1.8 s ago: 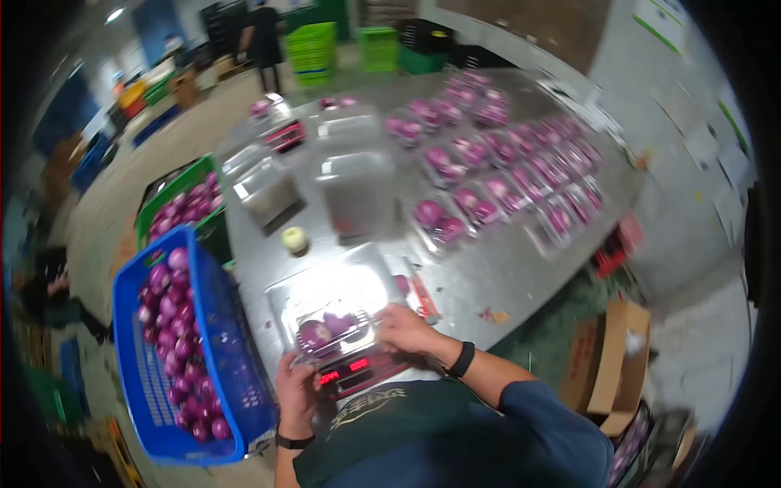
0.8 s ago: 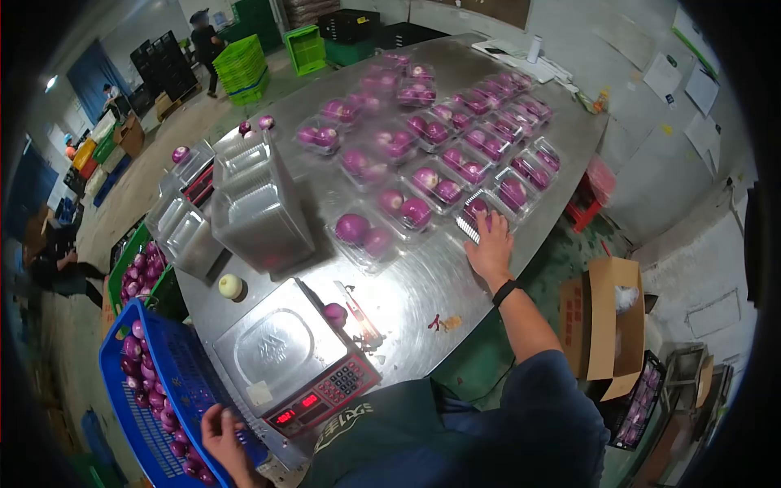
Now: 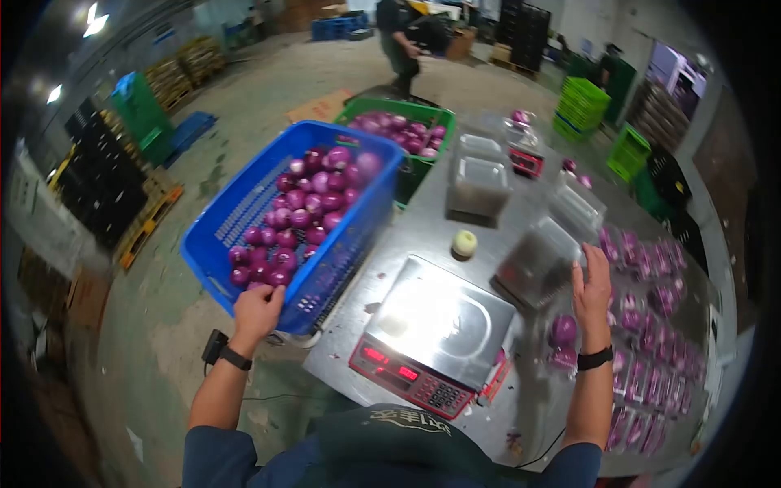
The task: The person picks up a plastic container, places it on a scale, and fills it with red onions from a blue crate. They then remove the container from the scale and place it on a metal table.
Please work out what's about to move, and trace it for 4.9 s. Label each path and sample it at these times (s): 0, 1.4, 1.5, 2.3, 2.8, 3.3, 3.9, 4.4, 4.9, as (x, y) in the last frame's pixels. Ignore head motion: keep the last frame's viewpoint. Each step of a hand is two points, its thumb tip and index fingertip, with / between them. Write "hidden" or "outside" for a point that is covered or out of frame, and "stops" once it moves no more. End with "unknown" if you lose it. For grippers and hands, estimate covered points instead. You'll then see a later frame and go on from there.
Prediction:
clear plastic clamshell container: hidden (433, 314) (433, 314) (433, 314) (433, 314) (433, 314) (433, 314) (433, 314) (424, 329)
red onion: hidden (336, 284) (324, 269) (424, 298) (463, 327) (468, 321) (445, 318) (441, 320) (439, 319)
red onion: hidden hidden hidden (286, 259) (285, 235) (290, 266) (408, 315) stops
left hand: (281, 288)/(275, 300) (323, 288)/(328, 268) (307, 270)/(319, 256) (287, 288)/(285, 272) (279, 216)/(291, 220) (276, 284)/(299, 234) (410, 332)/(418, 301) (381, 321)/(377, 304) (375, 327)/(375, 328)
right hand: (580, 263)/(588, 246) (375, 323)/(387, 314) (371, 305)/(382, 295) (402, 286)/(407, 282) (433, 322)/(460, 306) (437, 328)/(476, 297) (434, 330)/(454, 299) (480, 298)/(490, 291) (447, 371)/(467, 323)

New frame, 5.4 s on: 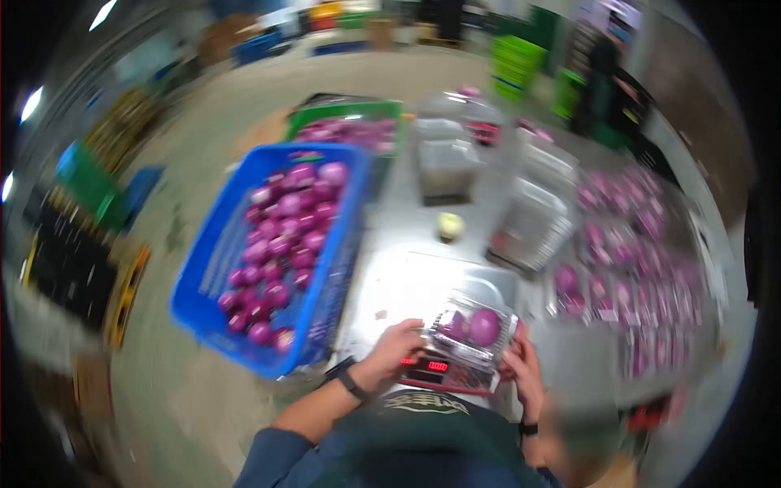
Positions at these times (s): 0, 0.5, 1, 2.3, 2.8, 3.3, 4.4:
clear plastic clamshell container: (471, 331) (558, 364) (619, 355) hidden (638, 357) stops
clear plastic clamshell container: hidden hidden hidden (526, 228) (447, 299) stops
red onion: (483, 327) (573, 369) (624, 366) hidden hidden hidden hidden
red onion: (453, 326) (562, 350) (625, 346) hidden hidden hidden hidden
red onion: hidden hidden hidden hidden (272, 290) (274, 269) (444, 303)
red onion: (260, 332) (260, 332) (260, 332) (260, 332) (260, 332) (260, 332) (279, 327)
left hand: (424, 341)/(426, 326) (475, 358)/(475, 353) (462, 349)/(461, 342) (225, 295)/(221, 292) (276, 296)/(266, 278) (281, 261)/(282, 256) (281, 344)/(295, 321)
right hand: (503, 355)/(513, 335) (585, 373)/(576, 369) (610, 365)/(622, 347) (540, 212)/(551, 216) (438, 331)/(450, 324) (390, 308)/(396, 290) (439, 302)/(460, 283)

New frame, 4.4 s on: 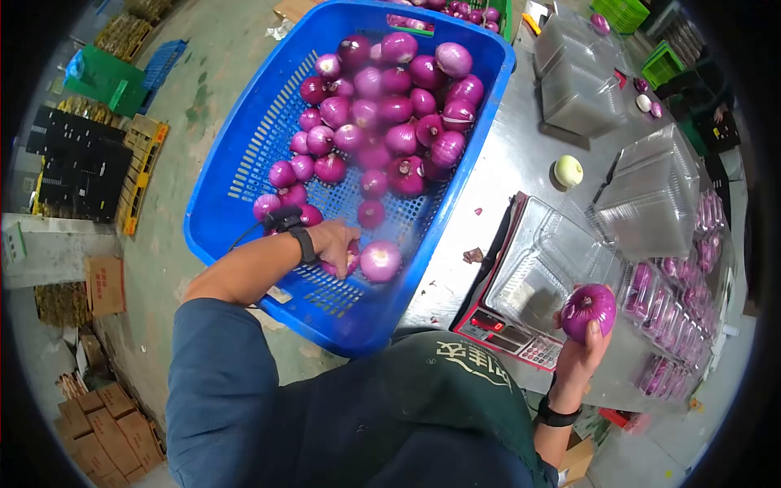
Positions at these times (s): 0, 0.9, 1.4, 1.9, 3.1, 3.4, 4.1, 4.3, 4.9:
red onion: (588, 312) (570, 348) (514, 401) (520, 404) (542, 393) (533, 399) (595, 348) (587, 324) (566, 310)
red onion: (342, 257) (467, 383) (508, 379) (526, 382) (570, 353) (544, 363) (542, 345) (553, 320) (528, 302)
left hand: (340, 278)/(358, 242) (469, 416)/(486, 367) (509, 363)/(525, 346) (546, 378)/(547, 369) (513, 346)/(502, 349) (540, 377)/(552, 336) (540, 376)/(556, 317) (552, 340)/(575, 308) (519, 320)/(500, 287)
right hand: (595, 322)/(604, 286) (573, 382)/(589, 320) (531, 399)/(515, 367) (553, 394)/(511, 367) (591, 378)/(553, 354) (561, 387)/(539, 356) (596, 370)/(612, 326) (572, 347)/(610, 306) (597, 281)/(616, 262)

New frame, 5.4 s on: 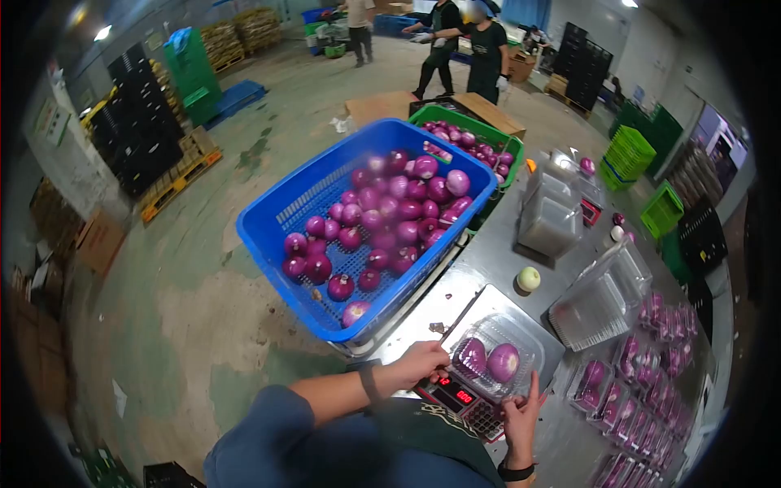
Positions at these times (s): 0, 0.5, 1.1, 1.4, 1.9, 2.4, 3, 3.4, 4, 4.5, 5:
clear plastic clamshell container: (487, 364) (499, 371) (536, 426) (570, 459) (610, 466) stops
clear plastic clamshell container: hidden hidden hidden hidden hidden (593, 305) (589, 307) (497, 346) stops
red onion: (503, 362) (512, 371) (555, 434) (580, 468) (619, 472) hidden hidden hidden hidden hidden hidden
red onion: (471, 356) (484, 363) (538, 416) (584, 447) (627, 454) hidden hidden hidden hidden hidden hidden
red onion: hidden hidden hidden hidden hidden hidden (340, 277) (342, 284) (385, 224) (502, 324) (523, 361)
left hand: (452, 358)/(449, 361) (463, 366)/(471, 352) (502, 409)/(504, 396) (513, 405)/(511, 397) (440, 324)/(440, 310) (350, 306)/(343, 302) (310, 232)/(309, 223) (332, 293)/(344, 277) (389, 223)/(399, 214) (362, 248)/(362, 238) (325, 273)/(324, 269)
right hand: (505, 404)/(529, 376) (518, 407)/(527, 393) (546, 439)/(549, 428) (577, 471)/(569, 464) (618, 412)/(628, 408) (614, 302)/(615, 310) (574, 332)/(585, 336) (471, 375)/(486, 356) (425, 296)/(455, 260) (483, 316)/(514, 300) (507, 349)/(540, 343)

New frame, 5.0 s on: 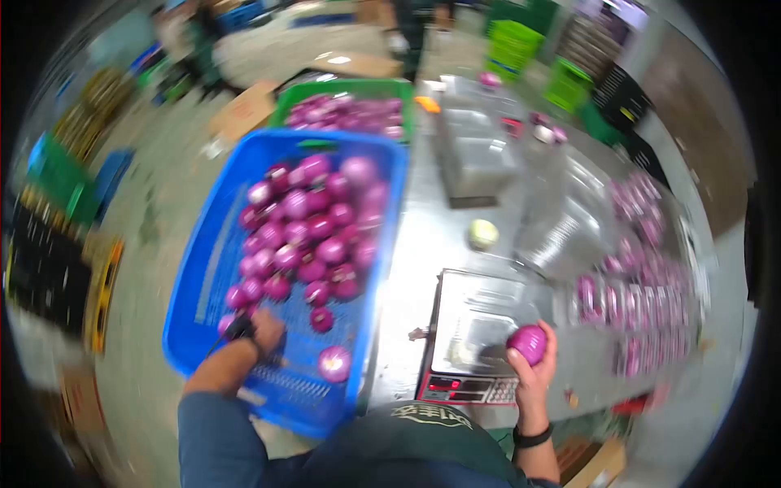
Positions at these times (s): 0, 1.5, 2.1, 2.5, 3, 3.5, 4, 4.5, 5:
clear plastic clamshell container: (486, 327) (486, 327) (487, 327) (497, 341) (517, 350) (561, 373) (615, 357) (632, 356) (631, 358)
red onion: (527, 345) (524, 338) (509, 327) (513, 336) (533, 343) (578, 379) (620, 367) hidden hidden
red onion: hidden (499, 348) (479, 343) (481, 350) (505, 351) (569, 364) (624, 353) (640, 350) hidden
left hand: (275, 332)/(272, 329) (507, 365)/(513, 336) (471, 371)/(457, 355) (464, 371)/(462, 368) (488, 376)/(485, 356) (535, 389)/(531, 379) (510, 369)/(507, 358) (364, 374)/(350, 364) (340, 383)/(326, 384)
right hand: (510, 353)/(538, 323) (522, 358)/(542, 326) (537, 295)/(541, 282) (538, 381)/(537, 336) (551, 376)/(550, 356) (592, 388)/(586, 380) (609, 370)/(625, 353) (630, 367)/(642, 349) (622, 260)/(627, 247)

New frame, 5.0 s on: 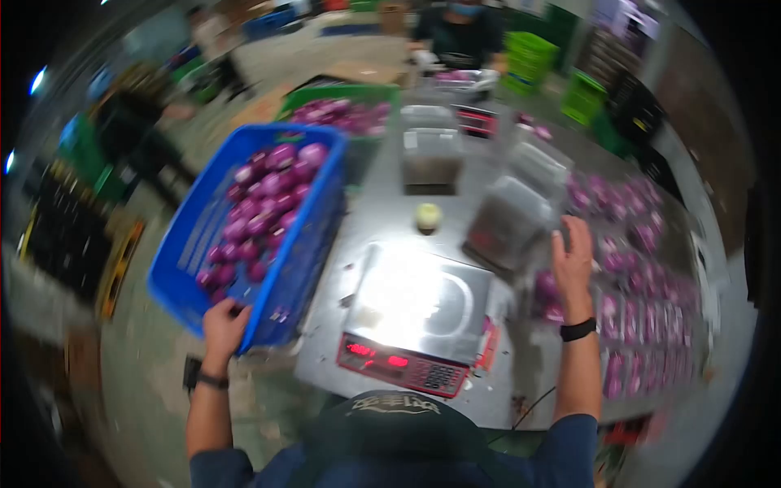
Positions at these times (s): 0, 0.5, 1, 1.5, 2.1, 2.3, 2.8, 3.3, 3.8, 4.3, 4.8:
clear plastic clamshell container: hidden (512, 220) (421, 304) (416, 299) stops
red onion: hidden hidden (237, 225) (224, 209) (349, 257) (376, 275) (391, 290) (426, 307) (436, 318) (415, 327) (411, 335)
red onion: hidden hidden hidden hidden hidden hidden hidden (251, 231) (245, 251) (395, 282) (401, 298)
red onion: hidden hidden hidden hidden hidden hidden hidden (237, 256) (242, 296) (385, 322) hidden
left hand: (248, 309)/(240, 310) (185, 257)/(181, 253) (241, 235)/(238, 219) (227, 206)/(232, 208) (258, 227)/(245, 222) (263, 234)/(252, 221) (278, 276)/(263, 281) (253, 234)/(265, 229) (226, 237)/(265, 233) (410, 297)/(392, 259) (395, 318)/(412, 285)
right hand: (559, 236)/(565, 220) (514, 206)/(529, 213) (382, 343)/(393, 331) (321, 276)/(332, 250) (337, 257)/(370, 233) (364, 274)/(397, 255) (382, 290)/(414, 268) (407, 317)/(442, 285) (418, 334)/(447, 303) (416, 344)/(423, 312) (410, 349)/(420, 322)

